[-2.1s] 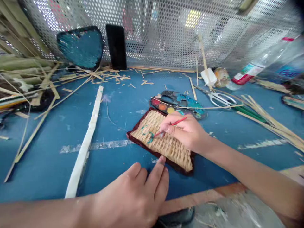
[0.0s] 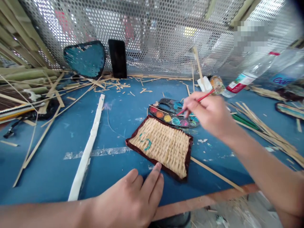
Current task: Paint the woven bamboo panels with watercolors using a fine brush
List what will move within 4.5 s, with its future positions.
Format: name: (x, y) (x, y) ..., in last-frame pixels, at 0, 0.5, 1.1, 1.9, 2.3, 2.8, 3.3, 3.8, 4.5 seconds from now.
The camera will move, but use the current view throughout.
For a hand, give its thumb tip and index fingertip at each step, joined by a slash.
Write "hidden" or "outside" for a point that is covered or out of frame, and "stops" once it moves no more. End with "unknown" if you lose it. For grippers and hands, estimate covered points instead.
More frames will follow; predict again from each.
thin red paintbrush: (196, 102) (161, 140) (164, 135) (166, 136) (169, 130) (164, 130) (163, 130) (162, 133) (161, 134)
right hand: (185, 101)/(184, 112) (154, 139)/(153, 148) (157, 134)/(157, 142) (158, 137)/(156, 145) (161, 129)/(157, 136) (157, 129)/(157, 138) (156, 130)/(154, 137) (153, 133)/(151, 140) (154, 132)/(152, 141)

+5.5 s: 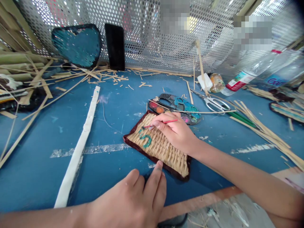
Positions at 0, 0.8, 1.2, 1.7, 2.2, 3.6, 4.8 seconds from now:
thin red paintbrush: (161, 124) (160, 130) (160, 130) (159, 130) (215, 90) (204, 96) (183, 130)
right hand: (154, 123)/(150, 128) (151, 130)/(148, 135) (151, 130)/(147, 136) (151, 130)/(146, 135) (210, 82)/(203, 95) (200, 86)/(195, 100) (179, 129)/(172, 136)

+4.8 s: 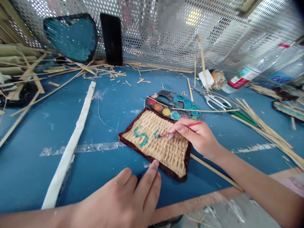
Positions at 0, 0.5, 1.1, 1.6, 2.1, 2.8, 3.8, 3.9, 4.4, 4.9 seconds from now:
thin red paintbrush: (181, 129) (177, 131) (183, 124) (185, 126) (181, 124) (181, 123) (185, 127) (179, 131) (187, 126) (180, 125)
left hand: (143, 198)/(159, 179) (145, 199)/(159, 180) (144, 198)/(161, 180) (143, 198)/(160, 183) (140, 197)/(158, 184) (143, 198)/(159, 184) (145, 198)/(158, 181) (146, 198)/(158, 182) (144, 199)/(159, 182) (145, 201)/(158, 186)
right hand: (176, 127)/(169, 134) (170, 130)/(163, 135) (177, 121)/(170, 128) (178, 121)/(173, 133) (177, 122)/(169, 129) (175, 120)/(167, 128) (178, 124)/(171, 133) (174, 129)/(169, 137) (179, 122)/(174, 133) (174, 123)/(166, 129)

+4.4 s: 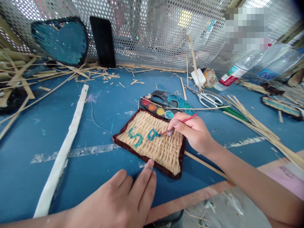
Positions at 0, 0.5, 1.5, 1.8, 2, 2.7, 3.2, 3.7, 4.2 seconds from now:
thin red paintbrush: (179, 125) (173, 124) (173, 125) (177, 120) (217, 89) (183, 89) stops
right hand: (171, 121)/(167, 132) (167, 122)/(160, 129) (165, 124)/(160, 131) (172, 117)/(166, 124) (214, 81)/(203, 94) (178, 85)/(178, 93) stops

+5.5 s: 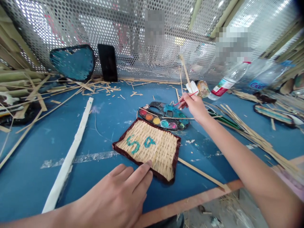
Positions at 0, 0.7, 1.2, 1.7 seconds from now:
thin red paintbrush: (186, 99) (180, 103) (178, 103) (173, 131)
woven bamboo fan panel with dark trim and stick handle: (150, 148) (143, 153) (141, 157) (141, 158)
left hand: (146, 198)/(151, 183) (146, 200)/(145, 189) (142, 199)/(145, 193) (146, 204)/(148, 191)
right hand: (183, 91)/(181, 100) (175, 99)/(175, 106) (175, 98)/(175, 105) (171, 126)/(168, 134)

